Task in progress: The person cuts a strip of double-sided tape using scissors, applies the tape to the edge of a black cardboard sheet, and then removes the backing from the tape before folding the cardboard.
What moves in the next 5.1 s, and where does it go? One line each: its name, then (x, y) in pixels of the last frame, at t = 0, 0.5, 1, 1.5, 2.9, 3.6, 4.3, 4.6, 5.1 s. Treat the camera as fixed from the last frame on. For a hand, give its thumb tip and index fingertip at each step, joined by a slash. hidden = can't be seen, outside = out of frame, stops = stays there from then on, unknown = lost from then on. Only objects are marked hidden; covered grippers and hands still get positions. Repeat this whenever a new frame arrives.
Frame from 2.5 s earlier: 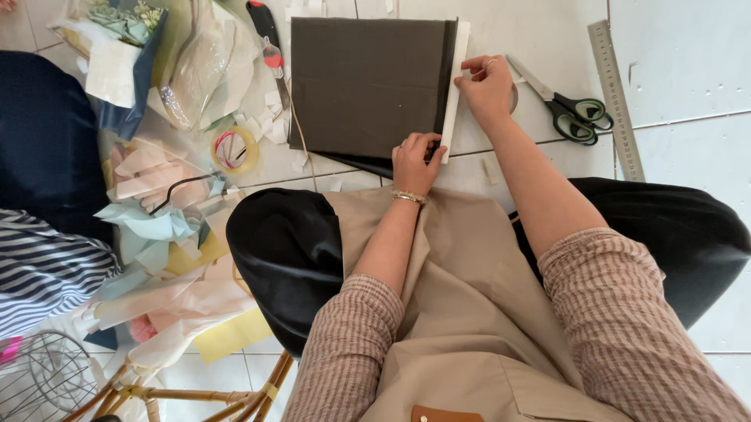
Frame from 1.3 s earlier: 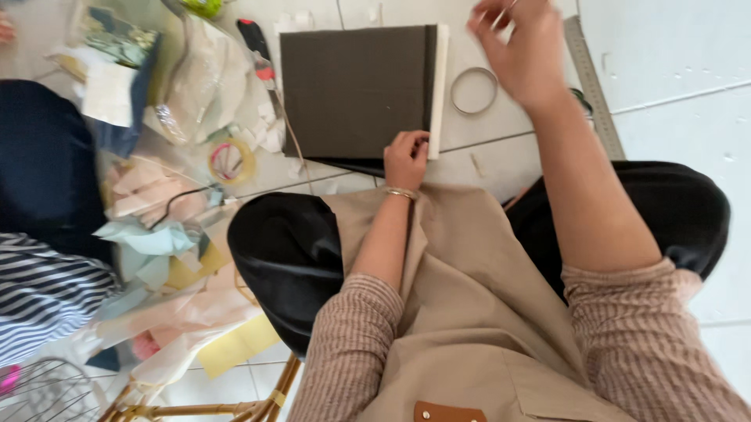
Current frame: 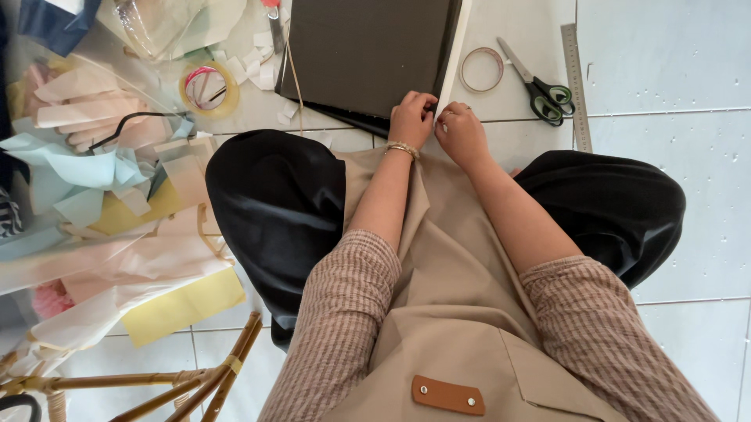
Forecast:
black cardboard sheet: (371, 49) (369, 53) (368, 54) (366, 62) (365, 73) (363, 79) (366, 86) (369, 89) (369, 92)
white tape backing strip: (455, 54) (455, 58) (451, 61) (449, 68) (446, 76) (444, 80) (441, 87) stops

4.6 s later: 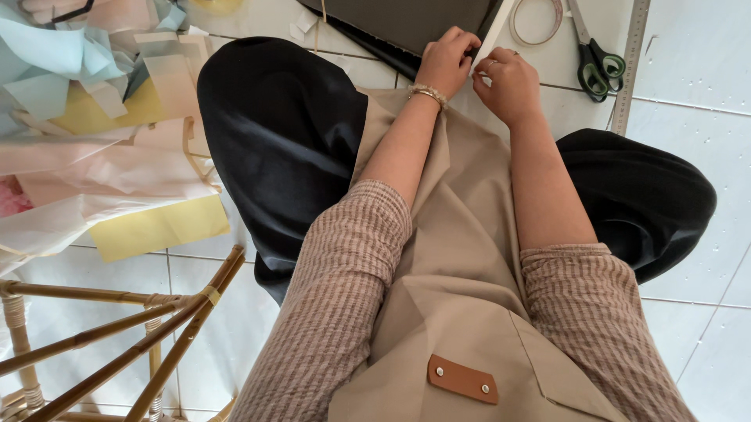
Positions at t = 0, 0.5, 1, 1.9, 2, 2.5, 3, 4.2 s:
black cardboard sheet: (408, 14) (408, 18) (412, 24) (415, 30) (415, 28) stops

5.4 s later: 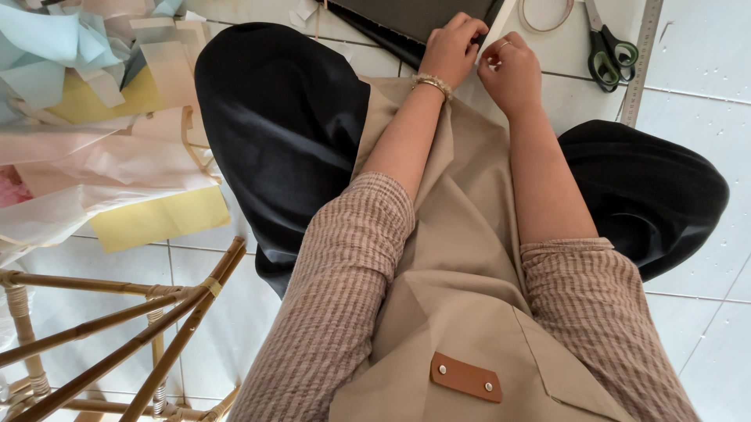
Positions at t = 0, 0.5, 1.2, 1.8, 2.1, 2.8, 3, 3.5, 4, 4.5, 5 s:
black cardboard sheet: (418, 11) outside outside outside stops
white tape backing strip: (500, 23) (503, 21) outside outside outside outside outside outside outside outside outside
left hand: (469, 47)/(485, 35) (473, 46)/(487, 36) (490, 33)/outside outside outside outside outside outside outside outside outside
right hand: (489, 60)/(486, 61) (504, 55)/(502, 46) outside outside outside outside outside outside outside outside outside

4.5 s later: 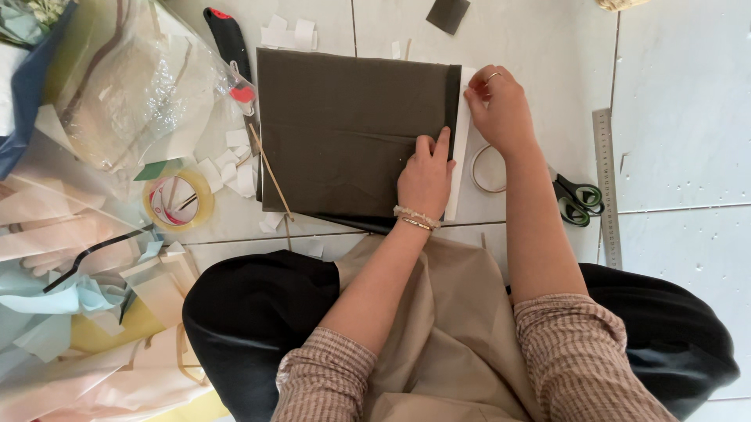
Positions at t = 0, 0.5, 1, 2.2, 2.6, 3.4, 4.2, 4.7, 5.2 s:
black cardboard sheet: (361, 135) (362, 135) (366, 143) (371, 140) (373, 138) (371, 129) stops
white tape backing strip: (461, 141) (467, 140) hidden (475, 137) (474, 137) hidden hidden (504, 181) (498, 173)
left hand: (451, 165)/(446, 133) (455, 159)/(450, 127) (456, 167)/(445, 139) (446, 193)/(438, 195) (447, 195)/(441, 195) (440, 186)/(435, 160) (453, 205)/(439, 160) (441, 189)/(439, 160) (440, 191)/(437, 162)
right hand: (470, 92)/(471, 91) (483, 158)/(487, 156) (604, 326)/(598, 326) (451, 194)/(456, 197) (455, 193)/(456, 194) (461, 184)/(461, 189) (459, 183)/(461, 186) (457, 185)/(461, 189) (455, 174)/(460, 181)

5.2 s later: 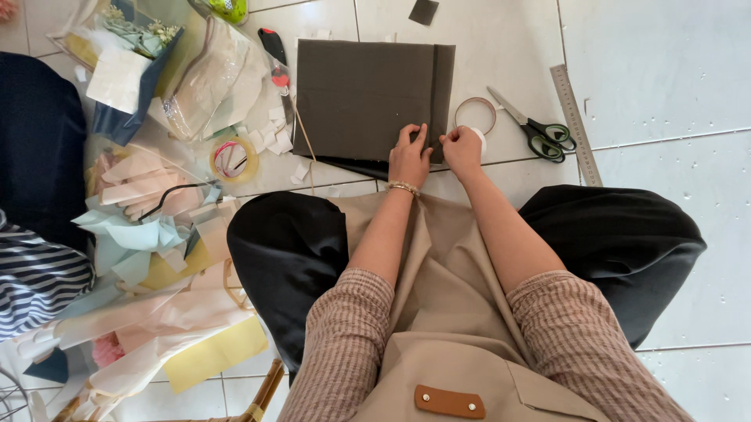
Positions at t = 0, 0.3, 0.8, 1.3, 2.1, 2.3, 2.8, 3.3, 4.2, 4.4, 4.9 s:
white tape backing strip: (478, 134) (480, 132) (471, 128) (472, 117) (475, 116) (475, 113) (474, 102) (473, 100) (472, 93) (477, 90) (476, 85)
right hand: (442, 137)/(448, 144) (441, 137)/(447, 142) (430, 140)/(445, 142) (438, 117)/(445, 128) (440, 117)/(448, 127) (442, 111)/(446, 123) (449, 105)/(450, 115) (448, 103)/(451, 113) (451, 98)/(452, 106) (451, 90)/(453, 99) (454, 89)/(456, 98)

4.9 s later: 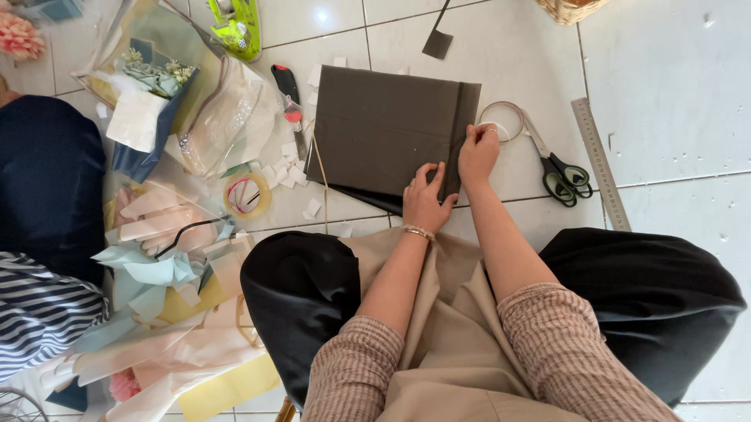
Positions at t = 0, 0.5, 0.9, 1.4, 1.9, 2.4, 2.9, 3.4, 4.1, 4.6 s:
left hand: (456, 197)/(442, 164) (456, 196)/(443, 164) (457, 197)/(443, 164) (459, 199)/(444, 163) (455, 197)/(444, 164) (450, 195)/(447, 167) (453, 193)/(446, 166) (462, 196)/(447, 162) (438, 204)/(429, 167) (437, 206)/(429, 169)
right hand: (472, 126)/(474, 134) (464, 126)/(473, 133) (480, 127)/(479, 135) (452, 160)/(472, 148) (448, 186)/(465, 156) (447, 165)/(453, 138) (447, 101)/(473, 81) (596, 153)/(605, 156) (465, 159)/(448, 128) (478, 141)/(470, 103)

